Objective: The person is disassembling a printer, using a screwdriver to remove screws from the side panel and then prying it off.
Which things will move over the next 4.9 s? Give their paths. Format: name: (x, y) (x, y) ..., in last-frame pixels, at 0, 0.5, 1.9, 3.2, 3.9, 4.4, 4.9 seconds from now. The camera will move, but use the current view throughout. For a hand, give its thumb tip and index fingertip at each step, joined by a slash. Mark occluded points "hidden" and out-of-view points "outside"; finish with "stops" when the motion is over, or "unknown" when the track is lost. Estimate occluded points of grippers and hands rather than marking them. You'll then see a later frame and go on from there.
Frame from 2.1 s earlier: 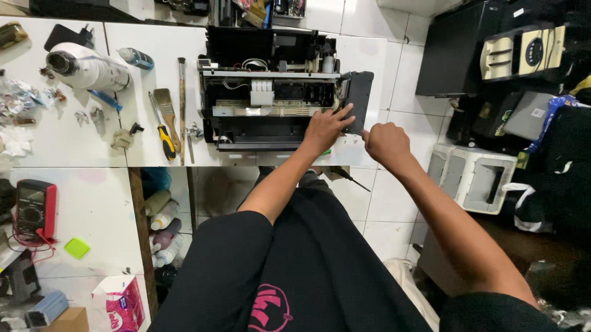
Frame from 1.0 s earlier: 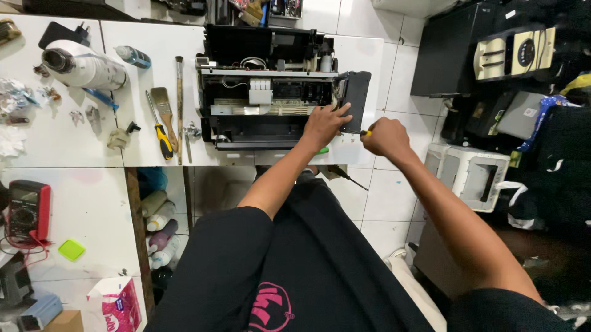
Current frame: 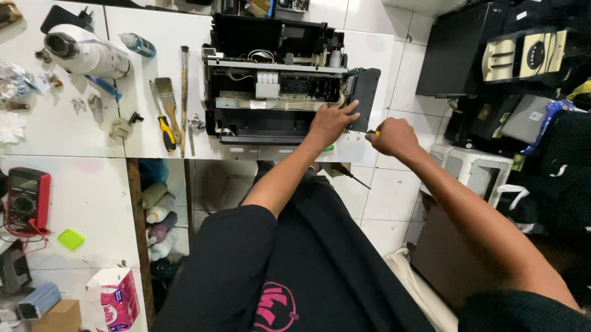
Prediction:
yellow and black screwdriver: (374, 133) (365, 134) (368, 132) (369, 128) (402, 134) (401, 148) (397, 152)
left hand: (343, 132)/(357, 117) (343, 131)/(357, 116) (343, 131)/(356, 116) (343, 131)/(357, 116) (349, 126)/(355, 116) (349, 125)/(358, 109) (351, 112)/(340, 104)
right hand: (370, 137)/(378, 139) (369, 137)/(373, 138) (369, 137)/(368, 135) (369, 132)/(367, 128) (406, 141)/(403, 128) (403, 152)/(402, 147) (398, 155)/(397, 149)

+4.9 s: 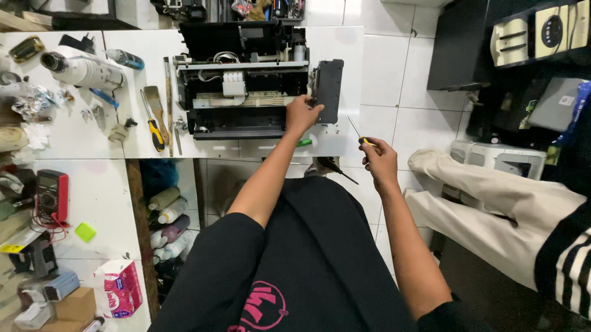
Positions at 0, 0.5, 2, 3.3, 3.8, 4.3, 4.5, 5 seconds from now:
yellow and black screwdriver: (364, 141) (362, 142) (368, 158) (365, 164) (356, 161) (347, 156) (349, 153) (346, 159)
small screw: hidden hidden hidden hidden (322, 138) (329, 127) (330, 121) (330, 128)
left hand: (323, 107)/(313, 101) (330, 115)/(334, 96) (324, 146)/(321, 142) (333, 145)/(329, 143) (324, 141)/(321, 138) (329, 123)/(331, 121) (329, 118)/(331, 116) (328, 127)/(330, 125)
right hand: (364, 144)/(365, 139) (362, 145)/(363, 139) (365, 162)/(371, 153) (365, 168)/(367, 158) (356, 166)/(359, 155) (345, 164)/(350, 151) (348, 160)/(353, 147) (343, 165)/(349, 152)

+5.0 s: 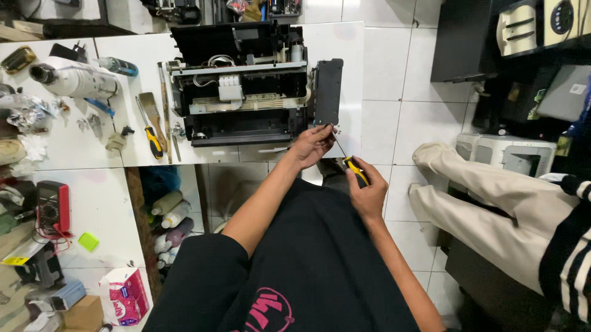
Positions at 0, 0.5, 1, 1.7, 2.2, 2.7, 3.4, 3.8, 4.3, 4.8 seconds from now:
yellow and black screwdriver: (350, 163) (352, 154) (356, 134) (354, 130) (353, 132) (354, 133) (355, 134) (356, 134) (355, 124) (354, 122)
small screw: (331, 129) (341, 123) (343, 114) (334, 111) hidden hidden hidden hidden hidden hidden
left hand: (330, 128)/(332, 126) (340, 119)/(344, 123) (342, 111)/(350, 116) (326, 120)/(328, 114) (336, 114)/(336, 111) (335, 113)/(335, 110) (336, 115)/(334, 108) (335, 113)/(335, 109) (335, 114)/(330, 113) (337, 113)/(335, 109)
right hand: (347, 169)/(353, 156) (349, 158)/(356, 148) (354, 138)/(356, 127) (353, 136)/(356, 124) (351, 137)/(354, 125) (351, 138)/(355, 126) (356, 139)/(358, 129) (355, 137)/(358, 128) (355, 127)/(356, 120) (357, 125)/(357, 118)

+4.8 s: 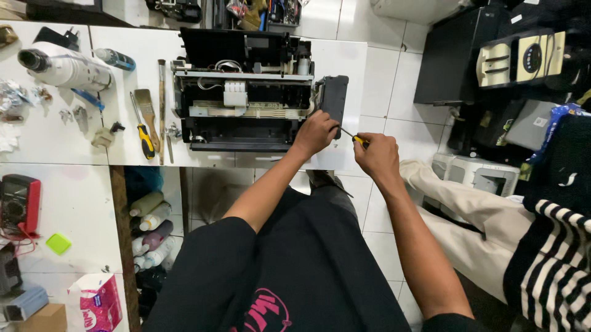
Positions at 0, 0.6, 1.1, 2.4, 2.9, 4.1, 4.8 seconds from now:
yellow and black screwdriver: (356, 139) (358, 143) (359, 144) (350, 135) (348, 128) (340, 130) (338, 132)
left hand: (338, 129)/(337, 125) (336, 129)/(337, 125) (336, 128)/(337, 124) (334, 129)/(336, 123) (343, 132)/(341, 129) (333, 136)/(336, 106) (332, 144)/(338, 113)
right hand: (359, 143)/(359, 136) (360, 147)/(360, 139) (360, 149)/(361, 139) (353, 143)/(353, 142) (349, 125)/(359, 127) (355, 136)/(352, 137) (349, 143)/(345, 139)

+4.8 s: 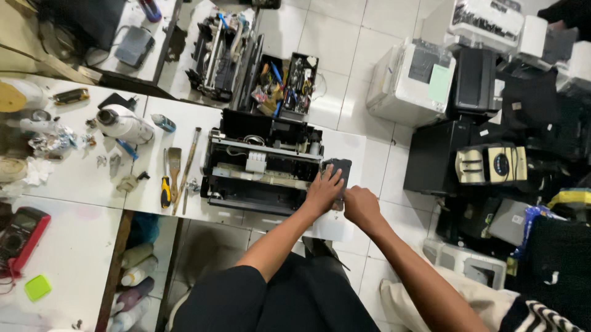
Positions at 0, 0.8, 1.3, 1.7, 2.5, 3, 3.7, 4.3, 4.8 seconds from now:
yellow and black screwdriver: (344, 196) (353, 195) (349, 192) (355, 196) (357, 199) (360, 204) (366, 199) (360, 201) (357, 204)
right hand: (352, 207)/(349, 204) (356, 194)/(360, 199) (360, 200)/(358, 199) (360, 214)/(354, 200) (365, 206)/(357, 203) (365, 212)/(358, 205) (369, 204)/(366, 195) (368, 207)/(358, 204) (364, 213)/(357, 210)

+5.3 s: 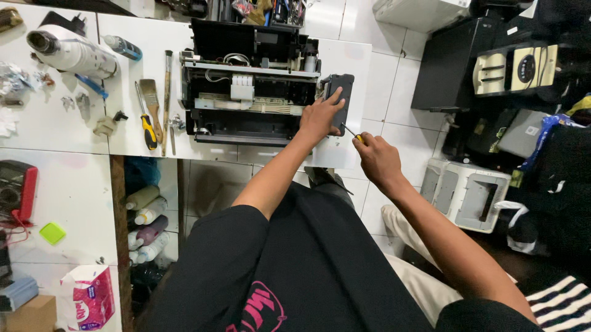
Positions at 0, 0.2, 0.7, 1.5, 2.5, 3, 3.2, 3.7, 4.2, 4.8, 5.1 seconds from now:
yellow and black screwdriver: (357, 137) (359, 137) (357, 138) (360, 127) (349, 127) (353, 127) (348, 126) (357, 127) (350, 127) (346, 130) (355, 126)
right hand: (364, 148)/(356, 142) (365, 146)/(357, 143) (362, 149)/(357, 144) (359, 127)/(360, 123) (362, 129)/(362, 132) (355, 129)/(362, 122) (362, 131)/(359, 129) (358, 130)/(360, 132) (354, 126)/(359, 130) (348, 126)/(357, 130) (365, 132)/(362, 122)

